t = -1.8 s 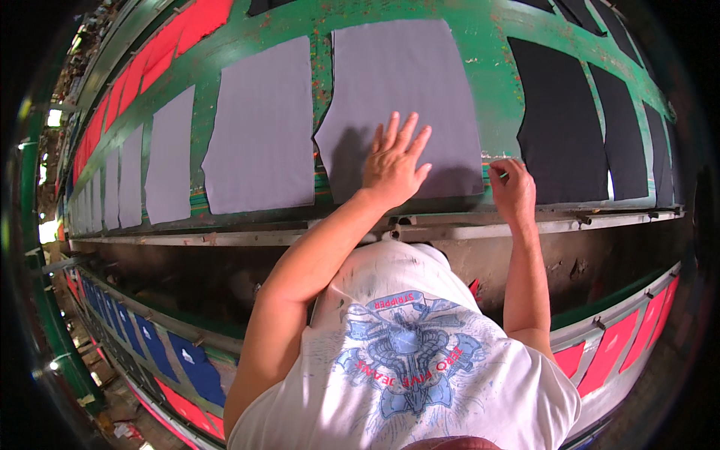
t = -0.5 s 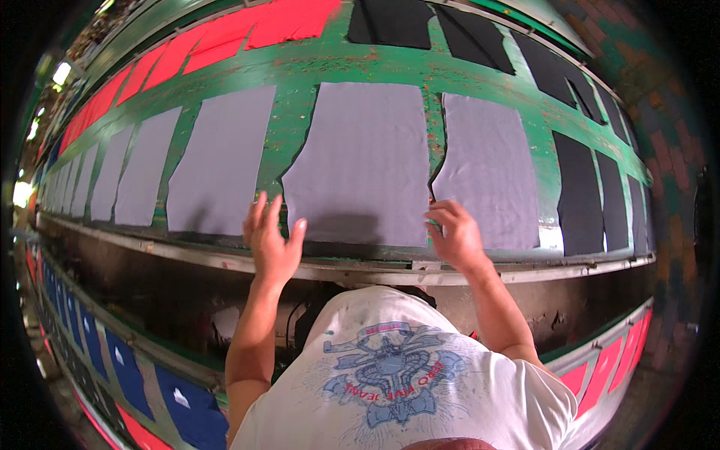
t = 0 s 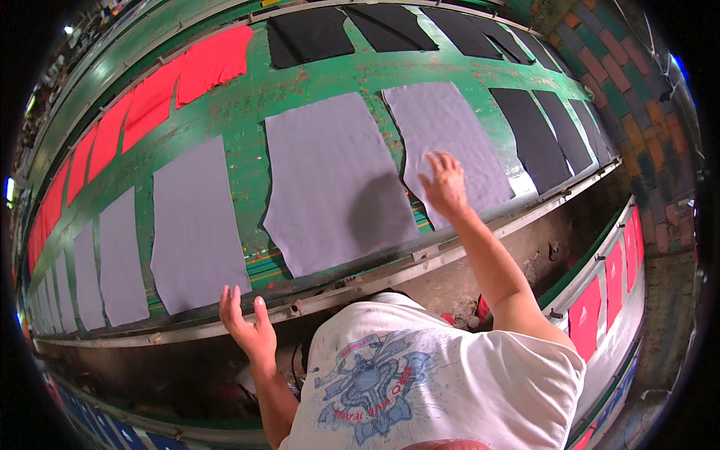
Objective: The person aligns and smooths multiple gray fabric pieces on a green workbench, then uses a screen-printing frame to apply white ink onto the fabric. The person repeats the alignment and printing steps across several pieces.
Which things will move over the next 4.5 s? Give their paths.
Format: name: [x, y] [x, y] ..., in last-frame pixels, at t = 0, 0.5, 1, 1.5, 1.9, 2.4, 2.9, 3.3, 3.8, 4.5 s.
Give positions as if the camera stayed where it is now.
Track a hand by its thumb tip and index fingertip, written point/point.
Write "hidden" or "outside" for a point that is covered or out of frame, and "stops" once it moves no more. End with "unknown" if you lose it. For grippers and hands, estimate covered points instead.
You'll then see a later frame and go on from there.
left hand: [257, 302]/[236, 287] [267, 304]/[247, 292] [206, 335]/[197, 322] [177, 348]/[171, 337] [155, 349]/[151, 340] [117, 360]/[115, 353] [102, 354]/[101, 348] [87, 357]/[84, 353] [79, 357]/[76, 352] [70, 357]/[69, 353]
right hand: [421, 176]/[428, 154] [434, 160]/[437, 146] [341, 180]/[345, 159] [234, 168]/[220, 152] [156, 196]/[144, 186] [109, 276]/[99, 271] [100, 269]/[91, 264] [86, 304]/[79, 299] [80, 308]/[74, 301] [63, 310]/[59, 307]

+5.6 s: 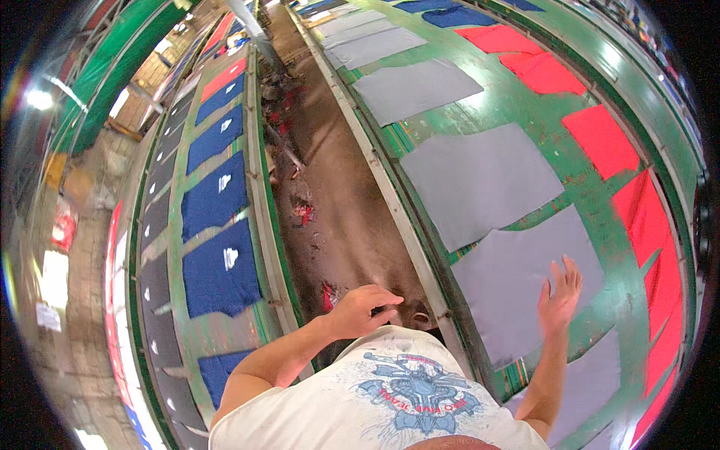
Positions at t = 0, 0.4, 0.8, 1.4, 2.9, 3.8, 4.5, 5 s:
gray fabric piece: hidden [354, 34] [354, 34] [354, 34] [354, 34] [354, 34] [358, 36] [341, 7]
left hand: [393, 314]/[400, 302] [340, 198]/[345, 188] [308, 137]/[311, 129] [328, 73]/[333, 67] [335, 37]/[336, 39] [321, 45]/[326, 43] [334, 40]/[336, 39] outside
right hand: [549, 283]/[555, 265] [480, 193]/[480, 171] [431, 141]/[436, 124] [445, 164]/[449, 150] [339, 63]/[340, 55] [340, 51]/[341, 51] [346, 61]/[351, 59] [347, 4]/[349, 2]

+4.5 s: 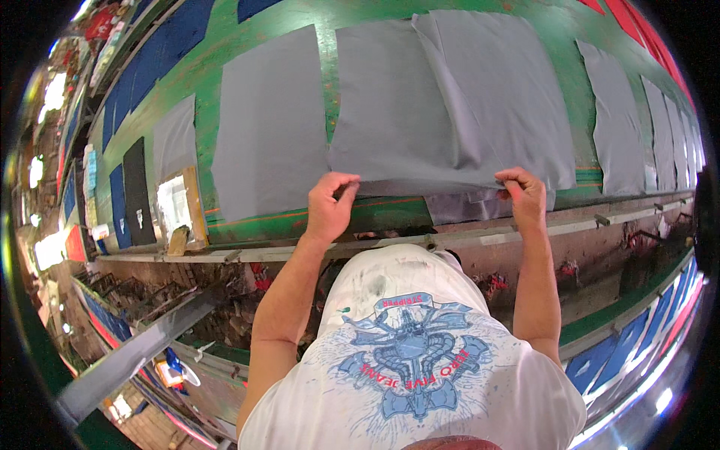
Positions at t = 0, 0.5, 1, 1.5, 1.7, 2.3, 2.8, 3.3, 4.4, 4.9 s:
gray fabric piece: [399, 112] [359, 89] [230, 135] [183, 54] [198, 103] [271, 136] [275, 154] [275, 153] [244, 123] [213, 123]
gray fabric piece: [272, 126] [272, 126] [272, 126] [272, 126] [272, 126] [272, 126] hidden hidden hidden [228, 127]
left hand: [354, 183]/[355, 176] [186, 174]/[181, 160] [91, 154]/[95, 139] [84, 153]/[81, 136] [138, 183]/[143, 168] [239, 201]/[237, 194] [239, 212]/[238, 208] [240, 217]/[238, 212] [271, 196]/[263, 178] [151, 202]/[124, 197]
right hand: [506, 180]/[498, 166] [556, 69]/[555, 53] outside outside [328, 82]/[310, 68] [354, 176]/[355, 172] [361, 187]/[364, 182] [359, 191]/[367, 186] [294, 135]/[302, 146] [295, 9]/[297, 6]

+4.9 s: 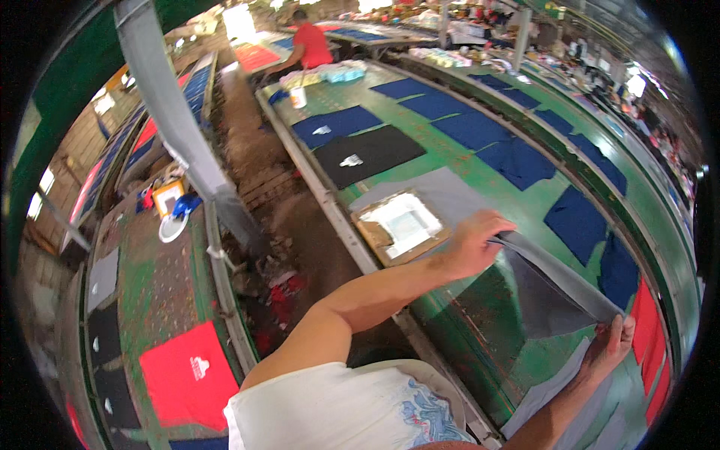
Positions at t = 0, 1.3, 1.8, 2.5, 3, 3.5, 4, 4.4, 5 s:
gray fabric piece: [551, 287] [552, 361] [546, 370] [536, 325] [540, 273] [535, 260] [503, 285] [502, 286] [496, 298]
gray fabric piece: [546, 295] [558, 379] [555, 381] [542, 324] [541, 270] hidden hidden hidden hidden
left hand: [494, 246]/[510, 227] [518, 304]/[526, 296] [516, 286]/[521, 280] [508, 241]/[511, 233] [544, 181]/[529, 181] [493, 221]/[494, 222] [448, 273]/[447, 272] [447, 276]/[449, 263] [436, 289]/[443, 281]
right hand: [617, 319]/[617, 319] [630, 380]/[633, 370] [624, 394]/[626, 384] [615, 385]/[621, 375] [628, 288]/[627, 273] [568, 331]/[571, 308] [500, 359]/[498, 347] [499, 350]/[500, 344] [487, 371]/[486, 368]

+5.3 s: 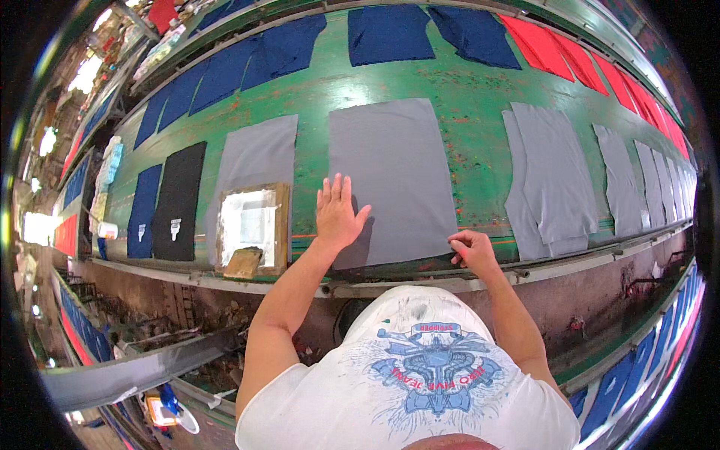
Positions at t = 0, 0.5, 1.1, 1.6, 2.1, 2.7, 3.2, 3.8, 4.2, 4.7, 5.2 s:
gray fabric piece: [391, 182] [391, 182] [391, 182] [390, 182] [386, 145] [512, 164] [495, 174] stops
gray fabric piece: hidden hidden hidden hidden [383, 179] [383, 179] [383, 179] [384, 166] [411, 176] [510, 112] [493, 179]
left hand: [365, 208]/[347, 178] [422, 139]/[397, 117] [436, 200]/[438, 179] [396, 270]/[395, 255] [319, 180]/[318, 168] [461, 224]/[469, 212] [434, 237]/[433, 233] [325, 221]/[325, 206] [249, 153]/[243, 141] [401, 102]/[414, 73] [441, 237]/[439, 224]
right hand: [452, 243]/[449, 242] [450, 254]/[448, 252] [450, 253]/[451, 238] [458, 248]/[465, 247] [464, 119]/[459, 126] [590, 178]/[589, 180] [527, 232]/[529, 224] [443, 183]/[445, 188] [574, 173]/[575, 175] [608, 102]/[602, 99] [546, 217]/[542, 208]

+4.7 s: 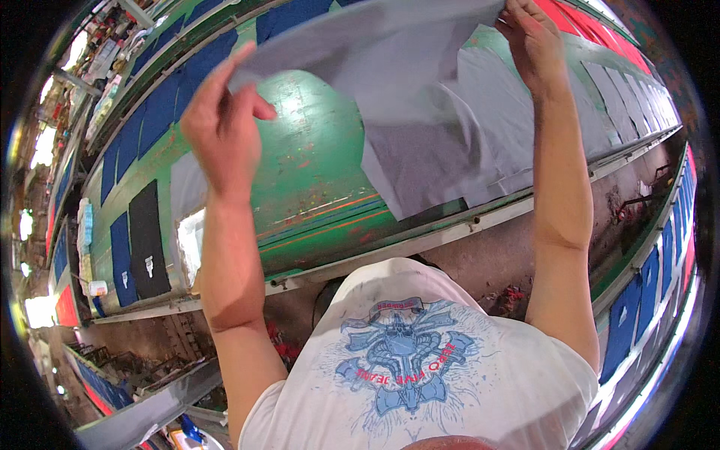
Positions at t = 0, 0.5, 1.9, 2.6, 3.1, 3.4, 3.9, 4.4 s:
gray fabric piece: [422, 157] [422, 157] hidden [432, 118] [286, 146] [280, 178] [229, 112] hidden
gray fabric piece: [388, 56] [422, 132] [421, 134] [413, 114] [307, 122] [305, 159] [266, 86] [305, 153]
left hand: [252, 91]/[255, 61] [379, 205]/[374, 192] [423, 217]/[437, 200] [375, 194]/[373, 177] [147, 152]/[137, 128] [177, 137]/[181, 123] [177, 141]/[185, 129] [271, 217]/[267, 209]
right hand: [501, 8]/[494, 7] [491, 156]/[484, 148] [493, 170]/[498, 174] [478, 86]/[476, 92] outside [353, 18]/[347, 10] [350, 39]/[348, 30] [379, 177]/[372, 172]

